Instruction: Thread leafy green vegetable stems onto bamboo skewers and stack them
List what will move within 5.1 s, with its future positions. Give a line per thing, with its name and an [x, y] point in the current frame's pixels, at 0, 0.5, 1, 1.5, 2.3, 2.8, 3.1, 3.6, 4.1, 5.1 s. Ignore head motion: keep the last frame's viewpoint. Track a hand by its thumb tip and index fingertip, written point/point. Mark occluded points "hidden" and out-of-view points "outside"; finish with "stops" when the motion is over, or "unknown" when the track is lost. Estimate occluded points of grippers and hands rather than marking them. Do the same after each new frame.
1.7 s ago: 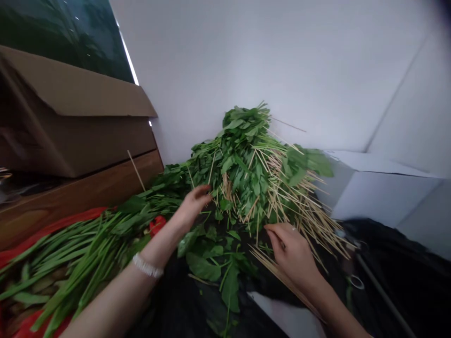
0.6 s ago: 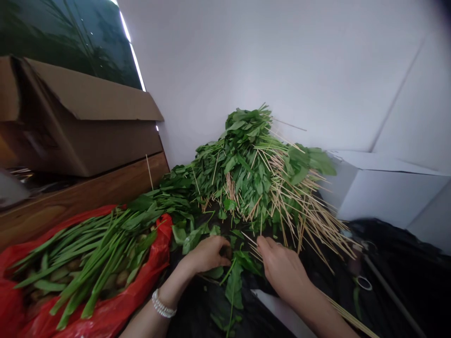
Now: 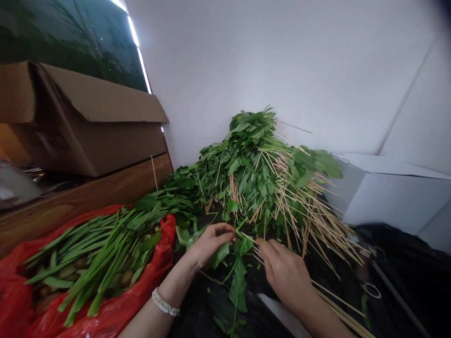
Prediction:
bamboo skewer: [268, 250] [267, 251] [267, 253] [267, 253] [273, 264] [280, 260] [285, 264] stops
leafy green stem with pointed leaves: [225, 247] [226, 238] [228, 249] [229, 249] [237, 260] [229, 247] [232, 248] stops
left hand: [237, 234]/[237, 234] [230, 227]/[232, 223] [240, 238]/[238, 234] [240, 239]/[238, 235] [247, 249]/[246, 249] [235, 230]/[235, 231] [238, 231]/[236, 229] stops
right hand: [265, 250]/[256, 243] [265, 251]/[254, 243] [264, 252]/[254, 243] [264, 253]/[254, 243] [258, 257]/[249, 249] [269, 246]/[265, 237] outside/[437, 316] [420, 317]/outside [418, 313]/outside outside/[439, 324]

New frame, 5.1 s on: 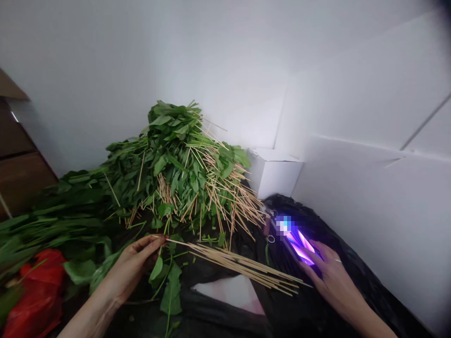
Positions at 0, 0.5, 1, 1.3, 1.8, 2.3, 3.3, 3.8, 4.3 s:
bamboo skewer: [215, 253] [215, 251] [216, 252] [214, 252] [215, 252] [215, 253] [183, 269] [183, 261] [188, 238]
leafy green stem with pointed leaves: [158, 262] [159, 261] [159, 261] [158, 260] [159, 261] [159, 262] [159, 270] [165, 272] [169, 256]
left hand: [166, 239]/[165, 238] [166, 240]/[165, 239] [166, 241]/[166, 239] [166, 240]/[165, 238] [166, 240]/[165, 239] [167, 241]/[166, 239] [168, 255]/[167, 252] [172, 256]/[172, 251] [166, 243]/[170, 234]
right hand: [302, 261]/[298, 246] [308, 245]/[301, 236] [302, 256]/[295, 243] [307, 253]/[299, 242] [310, 255]/[302, 244] [309, 267]/[303, 253] [182, 276]/[178, 281] [181, 262]/[182, 266] [184, 240]/[179, 236]

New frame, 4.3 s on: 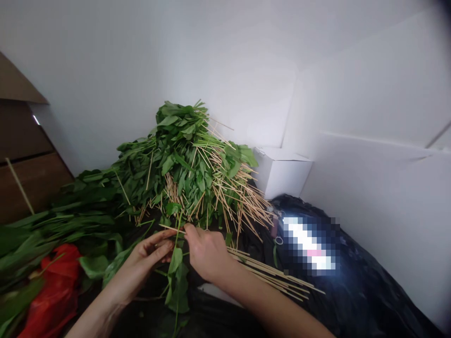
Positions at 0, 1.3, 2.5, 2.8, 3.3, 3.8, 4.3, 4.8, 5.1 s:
bamboo skewer: [194, 238] [200, 252] [198, 266] [195, 275] [197, 272] [191, 280] [193, 266] [199, 259] [198, 262]
leafy green stem with pointed leaves: [176, 255] [176, 269] [176, 298] [174, 307] [176, 307] [173, 314] [173, 296] [177, 288] [178, 291]
leafy green stem: hidden [138, 234] [169, 255] [174, 257] [173, 255] [171, 262] [166, 275] [169, 271] [154, 267]
left hand: [173, 243]/[176, 233] [137, 230]/[135, 221] [172, 245]/[172, 244] [177, 250]/[178, 249] [175, 247]/[181, 246] [172, 243]/[168, 253] [182, 251]/[187, 243] [179, 253]/[181, 245] [162, 237]/[163, 236]
right hand: [190, 240]/[185, 236] [195, 253]/[186, 250] [183, 260]/[187, 260] [192, 260]/[188, 273] [188, 259]/[191, 270] [182, 266]/[185, 272] [187, 251]/[187, 259] [187, 251]/[191, 252] [181, 280]/[181, 254]

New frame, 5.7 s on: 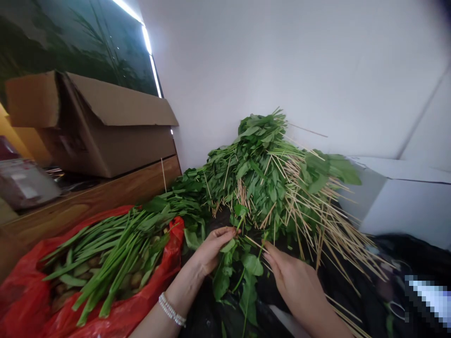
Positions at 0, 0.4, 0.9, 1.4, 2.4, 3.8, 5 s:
bamboo skewer: [271, 253] [271, 258] [271, 258] [271, 258] [275, 269] hidden [270, 258]
leafy green stem: [227, 256] [231, 258] [233, 258] [233, 258] [240, 266] hidden [240, 264]
left hand: [238, 232]/[237, 232] [243, 238]/[242, 238] [244, 240]/[242, 238] [243, 240]/[241, 237] [253, 252]/[250, 250] [240, 235]/[240, 230] [243, 238]/[240, 236]
right hand: [270, 256]/[261, 244] [267, 259]/[260, 247] [268, 259]/[261, 248] [267, 260]/[261, 249] [264, 262]/[258, 260] unknown

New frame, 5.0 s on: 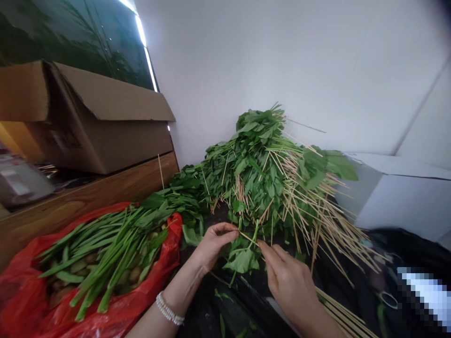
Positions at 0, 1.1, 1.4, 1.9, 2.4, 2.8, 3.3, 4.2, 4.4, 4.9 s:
bamboo skewer: [268, 253] [278, 244] [272, 250] [269, 251] [269, 250] [269, 248] [269, 248] stops
leafy green stem with pointed leaves: [247, 256] [259, 260] [256, 274] [248, 267] [248, 259] stops
leafy green stem: [238, 259] [244, 261] [244, 271] [237, 262] [239, 259] [239, 262] [240, 262] [240, 262] stops
small leafy green stem: hidden hidden hidden [225, 223] [229, 242] [232, 245] [233, 246] stops
left hand: [241, 233]/[237, 232] [224, 214]/[230, 222] [228, 204]/[227, 203] [230, 209]/[228, 207] [237, 225]/[239, 223] [242, 229]/[242, 226] [242, 230]/[245, 228] [242, 229]/[245, 228] [243, 230]/[245, 229] [244, 233]/[244, 232]
right hand: [270, 256]/[257, 243] [282, 254]/[270, 244] [277, 259]/[265, 248] [272, 259]/[261, 250] [271, 258]/[260, 249] [273, 256]/[261, 244] [273, 257]/[261, 243] stops

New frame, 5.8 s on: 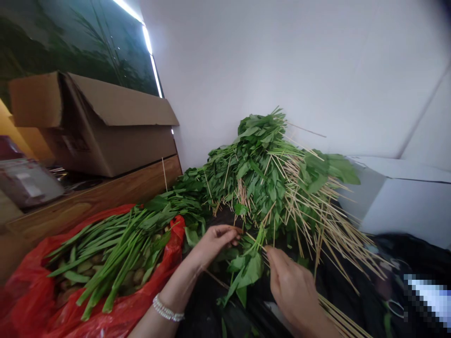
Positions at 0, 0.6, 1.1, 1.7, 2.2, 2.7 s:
bamboo skewer: [271, 252] [287, 242] [282, 243] [282, 241] [274, 244] [270, 252]
leafy green stem with pointed leaves: [254, 266] [270, 259] [263, 256] [262, 253] [257, 262] [252, 266]
leafy green stem: [244, 272] [258, 271] [252, 264] [252, 260] [247, 270] [243, 274]
small leafy green stem: [240, 261] [257, 249] [250, 247] [250, 243] [244, 254] [242, 260]
leafy green stem with a broad leaf: [194, 235] [204, 241] [211, 245] [219, 238] [223, 262] [225, 266]
left hand: [239, 235]/[242, 234] [202, 243]/[205, 244] [217, 240]/[224, 233] [232, 223]/[234, 221] [242, 232]/[242, 228] [244, 233]/[245, 232]
right hand: [276, 259]/[265, 250] [287, 249]/[280, 245] [283, 250]/[276, 245] [283, 250]/[275, 242] [278, 253]/[268, 243] [278, 261]/[262, 246]

